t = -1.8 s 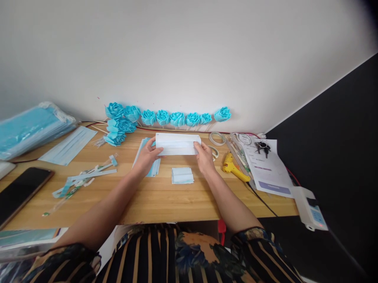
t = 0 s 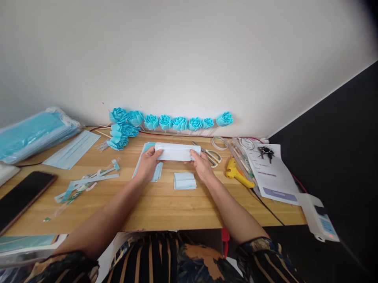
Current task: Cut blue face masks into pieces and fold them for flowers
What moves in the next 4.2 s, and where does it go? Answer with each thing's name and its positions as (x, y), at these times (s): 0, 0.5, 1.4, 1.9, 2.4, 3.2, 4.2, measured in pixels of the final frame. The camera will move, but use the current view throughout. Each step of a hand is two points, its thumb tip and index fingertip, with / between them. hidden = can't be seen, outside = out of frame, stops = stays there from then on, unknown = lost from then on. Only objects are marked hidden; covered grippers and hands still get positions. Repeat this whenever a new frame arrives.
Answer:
left hand: (164, 149)/(163, 149) (163, 148)/(162, 149) (164, 148)/(163, 145) (164, 148)/(163, 147) (159, 145)/(159, 144) (168, 153)/(161, 135) (169, 152)/(168, 147)

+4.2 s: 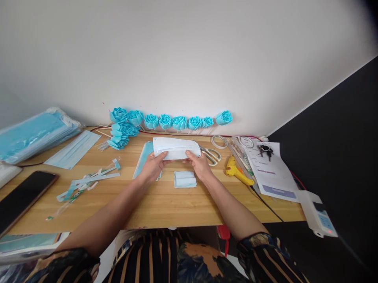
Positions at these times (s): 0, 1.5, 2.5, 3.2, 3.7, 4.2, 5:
left hand: (169, 151)/(168, 147) (167, 150)/(165, 146) (161, 145)/(158, 152) unknown
right hand: (186, 151)/(185, 150) (200, 142)/(194, 146) (195, 146)/(193, 152) (195, 145)/(193, 149) (203, 142)/(194, 148) (197, 145)/(194, 147) (194, 146)/(191, 148)

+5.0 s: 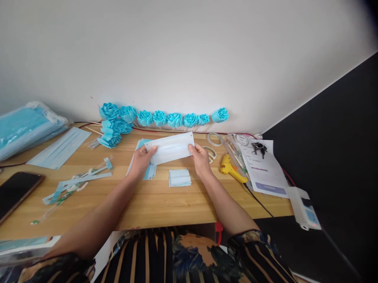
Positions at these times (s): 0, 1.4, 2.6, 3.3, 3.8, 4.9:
trimmed face mask, white side out: (171, 148) (175, 148) (177, 148) (179, 149) (177, 151) (172, 161)
left hand: (159, 146)/(159, 146) (167, 152)/(165, 149) (172, 156)/(168, 154) (169, 154)/(168, 152) (164, 149)/(165, 148) (172, 161)/(169, 160)
right hand: (189, 144)/(186, 146) (198, 142)/(191, 140) (193, 143)/(192, 144) (179, 152)/(180, 144) (177, 154)/(179, 146) (173, 160)/(173, 159)

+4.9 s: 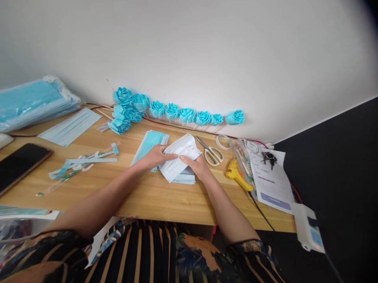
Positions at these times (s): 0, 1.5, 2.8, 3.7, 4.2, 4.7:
trimmed face mask, white side out: (179, 156) (179, 145) (181, 147) (181, 146) (183, 146) (172, 161)
left hand: (179, 157)/(176, 155) (164, 134)/(163, 140) (163, 133)/(164, 141) (163, 134)/(164, 142) (162, 132)/(159, 143) (177, 142)/(177, 121)
right hand: (180, 156)/(180, 155) (197, 142)/(196, 151) (199, 142)/(198, 152) (202, 141)/(201, 153) (207, 140)/(204, 153) (195, 147)/(195, 157)

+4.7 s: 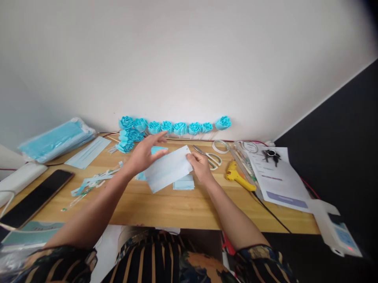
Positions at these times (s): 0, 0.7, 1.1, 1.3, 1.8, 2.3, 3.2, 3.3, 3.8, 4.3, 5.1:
trimmed face mask, white side out: (169, 168) (173, 165) (172, 163) (172, 165) (171, 164) (173, 165) (174, 172) (174, 169) (177, 162) (171, 167) (171, 169)
left hand: (168, 150)/(167, 134) (175, 159)/(171, 159) (174, 161)/(172, 163) (175, 162)/(171, 163) (170, 156)/(168, 161) (172, 158)/(170, 163) (176, 171)/(175, 166) (176, 172)/(174, 169) (175, 167)/(172, 163) (176, 164)/(173, 162) (175, 160)/(171, 165)
right hand: (186, 153)/(190, 163) (187, 154)/(186, 163) (184, 155)/(187, 164) (183, 157)/(185, 167) (181, 158)/(185, 166) (180, 159)/(184, 167) (182, 155)/(182, 158) (185, 153)/(185, 158) (188, 151)/(184, 152) (178, 160)/(178, 162) (177, 160)/(178, 162)

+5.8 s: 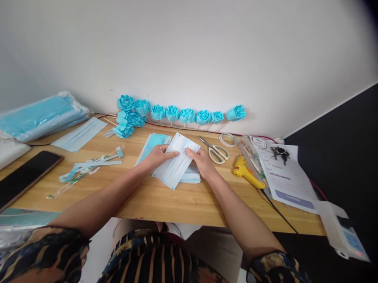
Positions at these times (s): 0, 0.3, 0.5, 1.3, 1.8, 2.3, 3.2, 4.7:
trimmed face mask, white side out: (176, 160) (176, 161) (175, 161) (176, 159) (187, 148) (181, 146) (189, 132) (181, 151)
left hand: (183, 154)/(176, 155) (179, 149)/(174, 152) (181, 152)/(177, 154) (181, 157)/(177, 156) (178, 151)/(175, 150) (165, 134)/(163, 137) (169, 136)/(176, 131) unknown
right hand: (184, 149)/(182, 153) (183, 151)/(182, 152) (183, 151)/(182, 151) (190, 145)/(188, 149) (200, 139)/(200, 139) (204, 137)/(202, 150) (208, 136)/(203, 139) (197, 141)/(193, 151)

